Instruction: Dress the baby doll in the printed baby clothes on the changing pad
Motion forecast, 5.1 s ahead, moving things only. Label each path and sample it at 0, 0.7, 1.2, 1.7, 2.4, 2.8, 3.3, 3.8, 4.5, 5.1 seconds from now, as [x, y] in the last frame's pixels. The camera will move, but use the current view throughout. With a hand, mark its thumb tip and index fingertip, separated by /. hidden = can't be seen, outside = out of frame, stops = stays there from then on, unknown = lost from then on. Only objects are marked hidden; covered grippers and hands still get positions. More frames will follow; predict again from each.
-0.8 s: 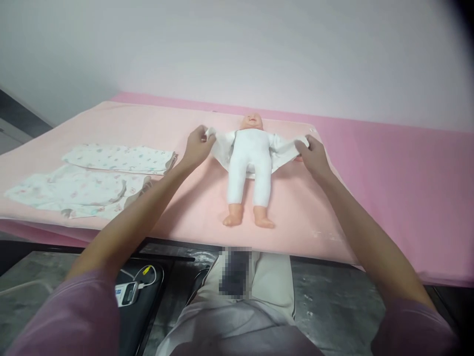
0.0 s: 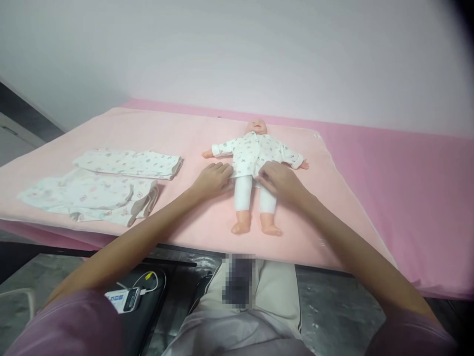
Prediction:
left hand: [228, 181]/[228, 182] [230, 151]/[225, 143] [214, 147]/[217, 144] [215, 146]/[215, 142] [222, 150]/[215, 151] [214, 148]/[210, 151] [213, 151]/[209, 147] [248, 170]/[243, 158] [253, 166]/[249, 163] [233, 144]/[233, 139]
right hand: [260, 175]/[264, 179] [291, 157]/[291, 147] [305, 156]/[301, 151] [304, 154]/[302, 151] [299, 163]/[304, 165] [295, 159]/[300, 164] [297, 162]/[301, 164] [272, 172]/[278, 169] [269, 163]/[274, 166] [282, 152]/[285, 142]

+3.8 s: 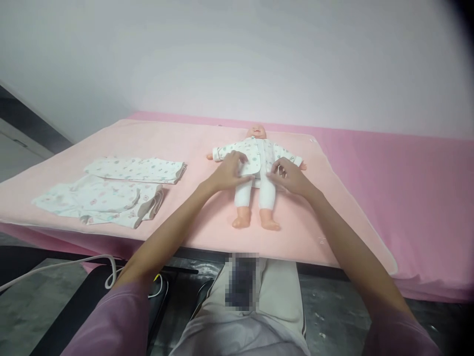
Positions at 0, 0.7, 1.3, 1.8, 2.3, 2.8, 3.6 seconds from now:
baby doll: [256, 170] [256, 170] [256, 170] [256, 170] [256, 168] [264, 163] [264, 163]
left hand: [247, 172]/[242, 161] [252, 168]/[249, 166] [233, 149]/[233, 144] [238, 157]/[236, 144] [237, 154]/[239, 144] [243, 159]/[244, 144] [240, 181]/[242, 180]
right hand: [270, 174]/[276, 171] [267, 165]/[272, 168] [279, 155]/[282, 146] [274, 156]/[276, 145] [276, 155]/[277, 148] [279, 160]/[280, 150] [281, 184]/[276, 183]

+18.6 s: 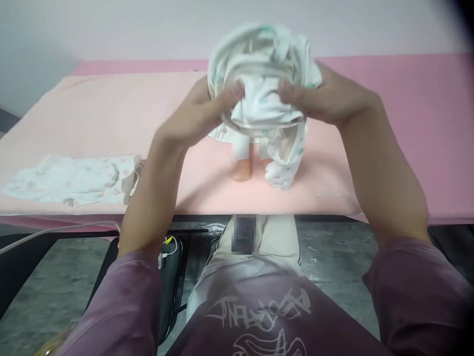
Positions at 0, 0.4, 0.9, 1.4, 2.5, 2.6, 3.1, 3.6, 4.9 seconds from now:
white printed baby pants: [263, 91] [255, 142] [248, 178] [249, 181] [255, 161] [257, 161] [259, 163] [261, 159] [261, 148]
left hand: [220, 60]/[245, 73] [238, 129]/[246, 125] [245, 182]/[239, 164] [236, 169]/[238, 174] [265, 147]/[258, 141] [266, 140]/[261, 138] [262, 148]/[262, 142] [264, 139]/[266, 138] [255, 148]/[264, 142]
right hand: [273, 100]/[263, 101] [245, 145]/[246, 130] [252, 173]/[254, 161] [249, 169]/[253, 173] [266, 144]/[267, 142] [268, 148]/[266, 148] [266, 166]/[262, 163] [268, 163]/[254, 155] [276, 129]/[260, 130]

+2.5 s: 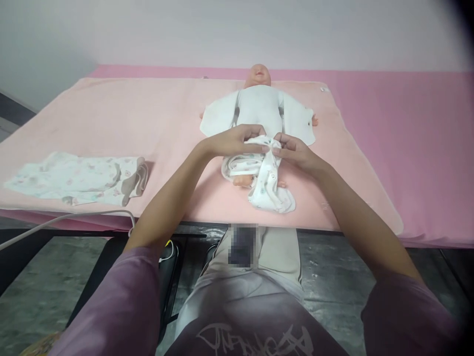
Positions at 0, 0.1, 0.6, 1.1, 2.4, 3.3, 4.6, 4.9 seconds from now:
white printed baby pants: [259, 170] [262, 170] [263, 173] [266, 169] [267, 158] [266, 157] [276, 167] [271, 159]
left hand: [270, 157]/[263, 150] [272, 150]/[266, 147] [268, 158]/[268, 151] [270, 148]/[272, 147] [260, 157]/[269, 151] [263, 151]/[271, 148] [269, 169]/[273, 147] [261, 165]/[263, 151]
right hand: [271, 154]/[273, 152] [274, 158]/[272, 158] [271, 177]/[266, 173] [273, 174]/[258, 164] [283, 139]/[266, 139] [282, 164]/[263, 161] [281, 174]/[283, 161] [280, 166]/[280, 160]

